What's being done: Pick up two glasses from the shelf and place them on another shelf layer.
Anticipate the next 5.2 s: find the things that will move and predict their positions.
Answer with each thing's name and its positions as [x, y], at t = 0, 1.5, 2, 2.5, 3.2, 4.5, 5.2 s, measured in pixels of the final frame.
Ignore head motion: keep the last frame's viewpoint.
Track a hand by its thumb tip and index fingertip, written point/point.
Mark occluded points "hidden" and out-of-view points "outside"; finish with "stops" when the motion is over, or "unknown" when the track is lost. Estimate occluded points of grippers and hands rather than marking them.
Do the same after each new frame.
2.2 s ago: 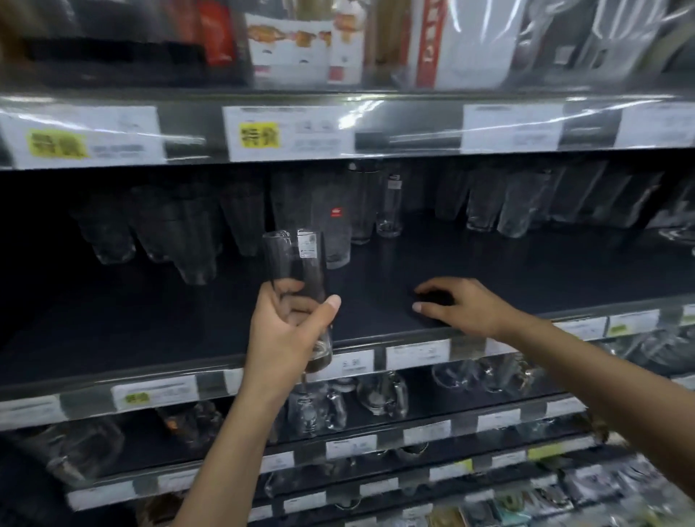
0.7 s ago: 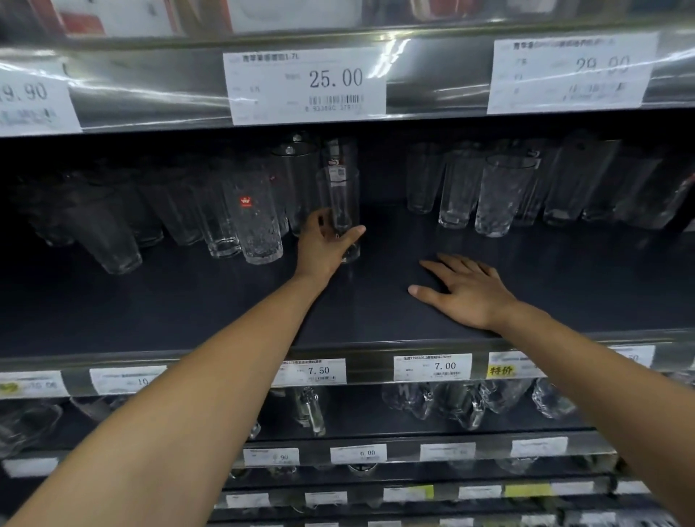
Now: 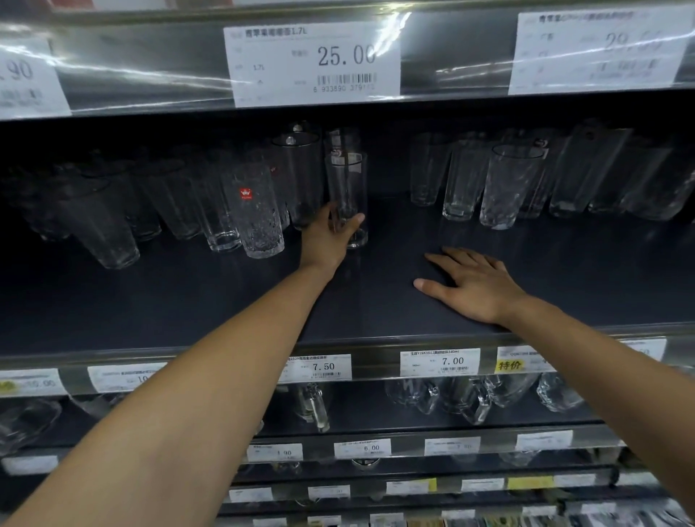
clear faceted glass: [465, 181] [465, 181] [465, 181] [465, 181] [462, 188] [301, 321] outside
diamond-patterned glass: [509, 187] [509, 187] [509, 187] [509, 187] [510, 191] [418, 291] [67, 375]
left hand: [358, 215]/[337, 205] [338, 212]/[326, 228] [455, 234]/[440, 234] [469, 195]/[444, 181] [479, 205]/[465, 196] [338, 312]/[311, 290] outside
right hand: [417, 279]/[425, 252] [440, 254]/[442, 262] [523, 215]/[527, 232] [496, 203]/[520, 192] [487, 205]/[504, 192] [398, 296]/[377, 272] [18, 403]/[64, 354]

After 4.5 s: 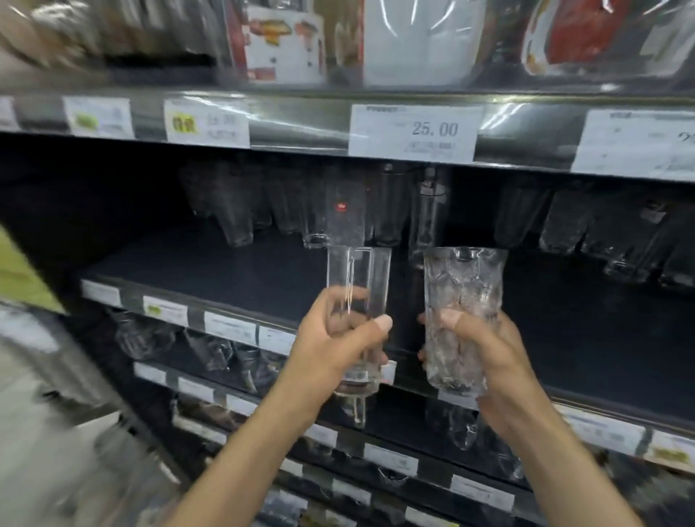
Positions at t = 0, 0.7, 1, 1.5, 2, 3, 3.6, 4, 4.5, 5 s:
clear faceted glass: [357, 318] [69, 306] [48, 295] [59, 287] [132, 260] [281, 245] [293, 229] stops
diamond-patterned glass: [462, 321] [204, 309] [159, 303] [141, 306] [189, 294] [320, 277] [317, 278] [310, 280] [318, 280] [317, 279]
left hand: [388, 319]/[371, 296] [77, 284]/[135, 287] [40, 277]/[118, 277] [60, 266]/[115, 276] [117, 246]/[173, 252] [296, 250]/[291, 229] [303, 242]/[298, 218] [301, 241]/[302, 222] [300, 241]/[302, 224] [283, 242]/[282, 240]
right hand: [440, 319]/[431, 296] [180, 317]/[203, 297] [92, 309]/[191, 297] [81, 292]/[187, 287] [156, 282]/[217, 275] [295, 265]/[325, 260] [290, 268]/[326, 256] [284, 272]/[318, 257] [294, 272]/[322, 256] [294, 274]/[321, 256]

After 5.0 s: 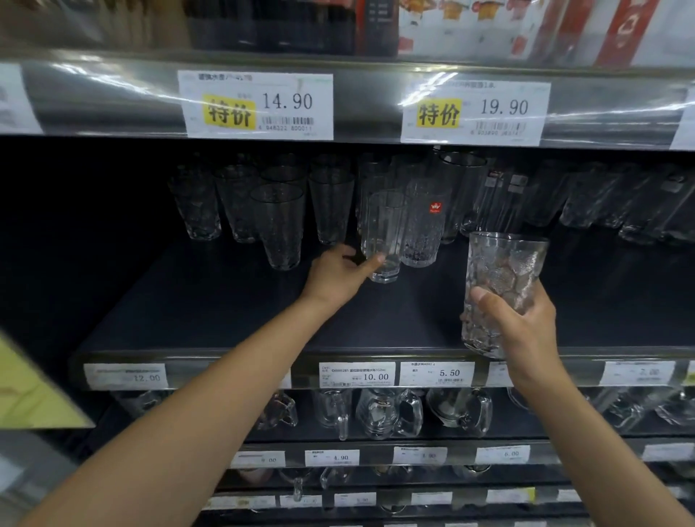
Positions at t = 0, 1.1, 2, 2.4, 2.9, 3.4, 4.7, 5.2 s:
diamond-patterned glass: [502, 293] [275, 278] [224, 248] [223, 232] [228, 223] stops
left hand: [383, 255]/[358, 253] [181, 309]/[193, 300] [169, 310]/[170, 310] [165, 312]/[171, 309] [166, 310]/[171, 309] [170, 307]/[173, 309] [169, 311]/[173, 311] [215, 316]/[227, 305]
right hand: [470, 292]/[488, 266] [250, 289]/[282, 259] [202, 266]/[253, 249] [216, 255]/[244, 264] [232, 256]/[250, 258] [239, 256]/[251, 258] [230, 266]/[240, 274] [301, 322]/[305, 305]

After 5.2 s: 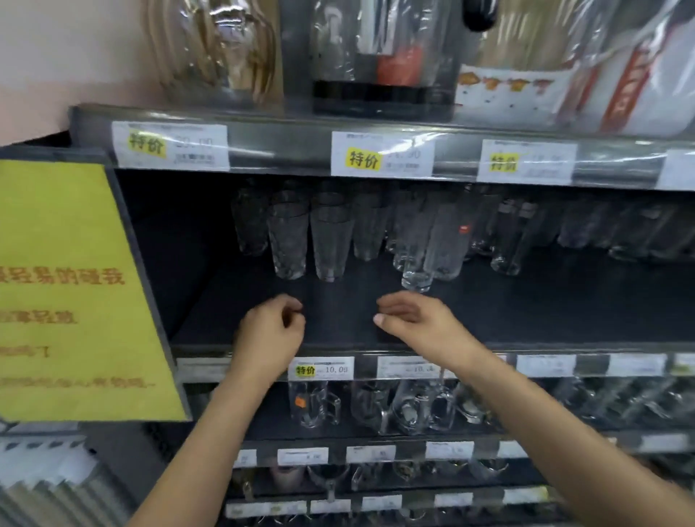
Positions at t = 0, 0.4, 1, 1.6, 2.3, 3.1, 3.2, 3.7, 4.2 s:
tall clear glass with red-and-white label: [641, 228] [641, 228] [641, 228] [641, 228] [636, 226] [642, 230] [643, 232] [682, 261] outside
left hand: [294, 316]/[302, 307] [521, 327]/[541, 327] outside [692, 268]/[662, 267] [653, 243]/[623, 234] [659, 245]/[631, 231] [661, 248]/[629, 235] outside/[674, 265] outside
right hand: [374, 319]/[374, 306] [647, 348]/[639, 320] outside outside outside outside outside outside outside

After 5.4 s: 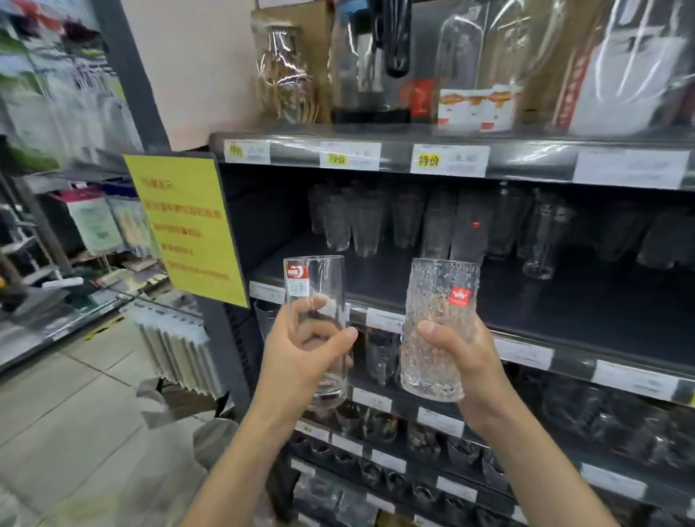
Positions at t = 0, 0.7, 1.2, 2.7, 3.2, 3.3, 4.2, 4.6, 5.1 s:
tall clear glass with red-and-white label: [317, 329] [247, 267] [291, 253] [356, 269] [350, 269] stops
textured glass with red sticker: [439, 329] [334, 268] [366, 263] [476, 256] [475, 256] [474, 255] [469, 253] stops
left hand: [350, 329]/[328, 303] [278, 270]/[263, 257] [316, 261]/[303, 248] [378, 279]/[366, 264] [371, 277]/[358, 265] [370, 277]/[356, 267] [367, 278]/[358, 270] [367, 277]/[358, 270] [371, 270]/[361, 268]
right hand: [417, 332]/[417, 299] [314, 264]/[338, 250] [348, 258]/[374, 243] [455, 268]/[483, 257] [456, 266]/[488, 261] [456, 266]/[488, 261] [452, 267]/[476, 255] [452, 267]/[469, 256] [454, 267]/[480, 262]

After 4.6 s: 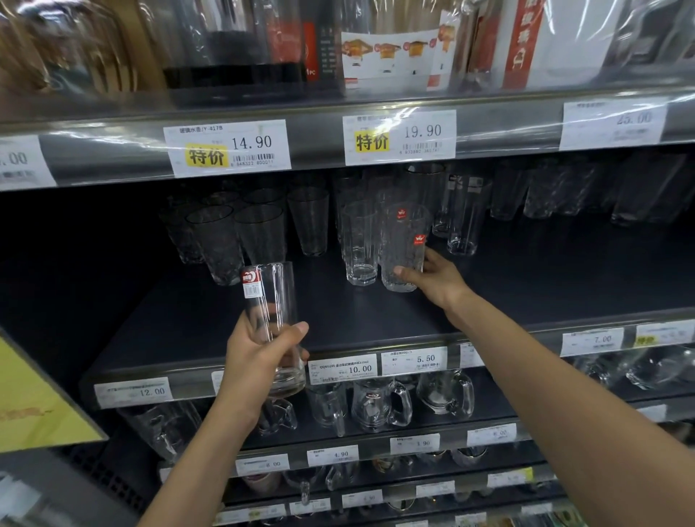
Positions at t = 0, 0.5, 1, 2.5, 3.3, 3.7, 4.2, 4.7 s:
tall clear glass with red-and-white label: [275, 328] [278, 330] [394, 326] [480, 237] [475, 232] stops
left hand: [302, 326]/[284, 317] [309, 318]/[288, 314] [402, 307]/[397, 303] [502, 253]/[468, 243] [493, 254]/[464, 246] stops
right hand: [393, 271]/[404, 251] [398, 272]/[417, 256] [500, 285]/[504, 282] [543, 273]/[535, 255] stops

